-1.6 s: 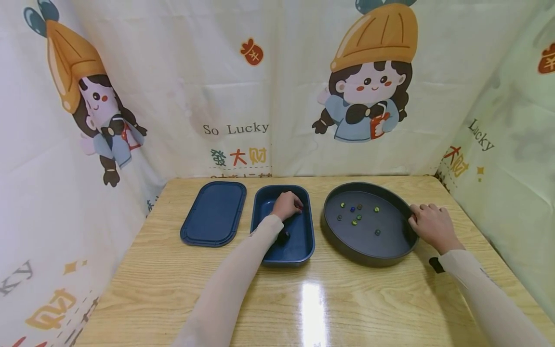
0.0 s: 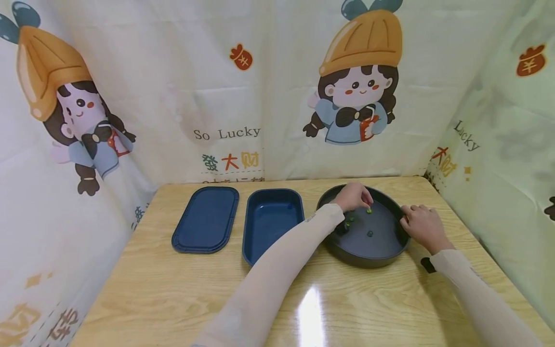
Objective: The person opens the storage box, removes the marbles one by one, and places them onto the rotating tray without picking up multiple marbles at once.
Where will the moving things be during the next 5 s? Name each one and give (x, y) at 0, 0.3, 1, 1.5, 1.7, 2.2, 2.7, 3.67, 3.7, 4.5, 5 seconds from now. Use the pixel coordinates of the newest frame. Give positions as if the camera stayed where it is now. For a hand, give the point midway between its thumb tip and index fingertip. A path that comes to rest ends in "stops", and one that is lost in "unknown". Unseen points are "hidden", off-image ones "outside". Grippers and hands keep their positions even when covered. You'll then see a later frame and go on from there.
red glass marble: (370, 204) (369, 215) (363, 222) (371, 236) stops
blue glass marble: hidden hidden hidden hidden hidden hidden hidden (289, 208) (289, 208) (315, 191) (354, 219)
left hand: (374, 207) (373, 218) (370, 227) (373, 218) (372, 208) (317, 183) (293, 199) (292, 208) (292, 209) (318, 193) (359, 224)

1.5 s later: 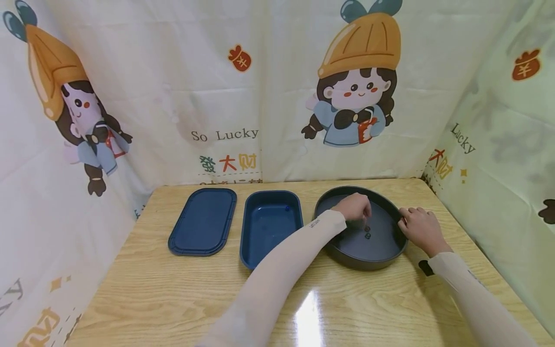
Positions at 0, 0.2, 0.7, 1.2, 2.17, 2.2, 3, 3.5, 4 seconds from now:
blue glass marble: hidden hidden hidden hidden (288, 210) (288, 210) (313, 193) (353, 221) (350, 235)
left hand: (371, 220) (371, 210) (316, 184) (291, 201) (290, 210) (290, 210) (317, 194) (357, 226) (355, 238)

